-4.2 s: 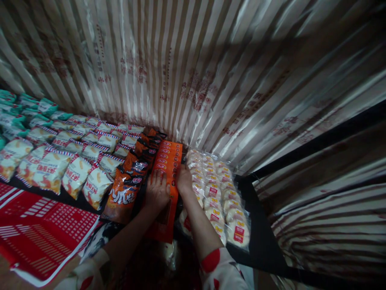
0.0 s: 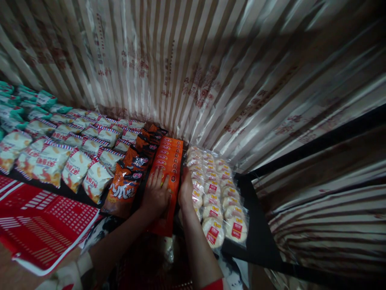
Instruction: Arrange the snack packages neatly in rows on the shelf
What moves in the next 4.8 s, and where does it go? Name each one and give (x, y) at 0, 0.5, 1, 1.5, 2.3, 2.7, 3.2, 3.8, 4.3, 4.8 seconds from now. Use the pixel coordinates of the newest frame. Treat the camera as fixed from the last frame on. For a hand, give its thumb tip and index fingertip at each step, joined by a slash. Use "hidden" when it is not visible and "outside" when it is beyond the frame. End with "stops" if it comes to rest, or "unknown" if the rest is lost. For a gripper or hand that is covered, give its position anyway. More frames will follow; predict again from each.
left hand: (169, 189)/(169, 176) (168, 192)/(167, 178) (167, 192)/(167, 179) (169, 193)/(168, 179) (198, 227)/(202, 211) (204, 229)/(209, 213) (213, 228)/(212, 210) (208, 216)/(208, 202) (209, 216)/(209, 201) (209, 217)/(205, 200)

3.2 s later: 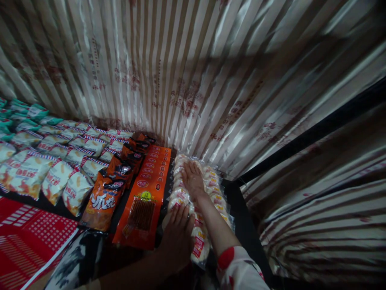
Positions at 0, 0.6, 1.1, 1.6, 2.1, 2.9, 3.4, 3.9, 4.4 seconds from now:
left hand: (195, 237)/(195, 218) (191, 224)/(192, 209) (192, 224)/(192, 208) (192, 225)/(188, 207) (191, 226)/(186, 207) (190, 225)/(186, 206) (189, 225)/(186, 206) (189, 224)/(186, 206) (188, 227)/(187, 211)
right hand: (183, 171)/(184, 164) (180, 168)/(181, 161) (179, 167)/(181, 160) (178, 166)/(180, 159) (175, 166)/(178, 159) (177, 163)/(181, 156) (176, 162)/(180, 156) (190, 173)/(188, 167) (193, 185)/(189, 181)

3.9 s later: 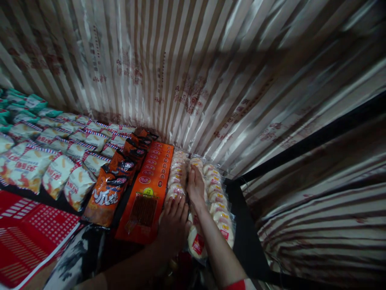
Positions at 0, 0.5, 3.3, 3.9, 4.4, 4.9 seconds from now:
row of wrapped rice crackers: (177, 182) (177, 183) (176, 184) (176, 191) stops
round rice cracker pack with red label: (197, 243) (197, 243) hidden (197, 249) (198, 251) (171, 242)
left hand: (192, 222)/(188, 204) (191, 224)/(189, 209) (176, 214)/(168, 195) (184, 279)/(188, 253) (188, 282)/(192, 256) (158, 268)/(163, 242)
right hand: (193, 172)/(192, 165) (197, 183)/(192, 179) unknown

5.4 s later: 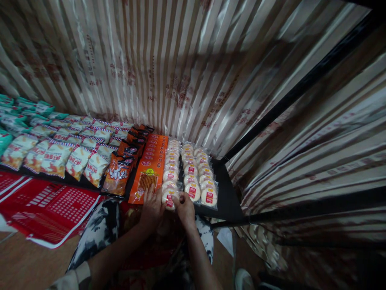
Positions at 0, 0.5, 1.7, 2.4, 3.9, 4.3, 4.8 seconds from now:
round rice cracker pack with red label: (170, 199) (171, 192) stops
left hand: (166, 202)/(162, 188) (166, 199)/(165, 186) (167, 200)/(165, 186) (174, 190)/(167, 176) (172, 173)/(164, 162) (173, 161)/(168, 154) (172, 160)/(169, 154)
right hand: (174, 197)/(177, 196) (177, 190)/(178, 188) (177, 187)/(183, 179) (178, 176)/(179, 172) (182, 159)/(180, 159) (181, 157)/(180, 158) (181, 154)/(179, 154)

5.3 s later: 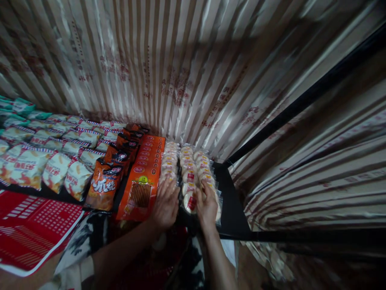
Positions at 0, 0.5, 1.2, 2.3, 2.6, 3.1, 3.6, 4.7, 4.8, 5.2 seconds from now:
round rice cracker pack with red label: (191, 202) (190, 202) (187, 192) (189, 193) (189, 196) stops
left hand: (176, 200)/(180, 189) (186, 227)/(189, 215) (185, 213)/(187, 205) (187, 223)/(190, 210) (168, 240)/(170, 220) (163, 234)/(165, 216) (155, 217)/(155, 200) (158, 209)/(156, 193) (157, 209)/(156, 193) (151, 186)/(153, 174)
right hand: (199, 189)/(201, 180) (194, 212)/(195, 201) (193, 201)/(192, 193) (194, 179)/(190, 172) (187, 210)/(185, 199) (177, 214)/(178, 202) (179, 200)/(178, 192) (175, 189)/(178, 182) (175, 189)/(178, 181) (178, 186)/(179, 180)

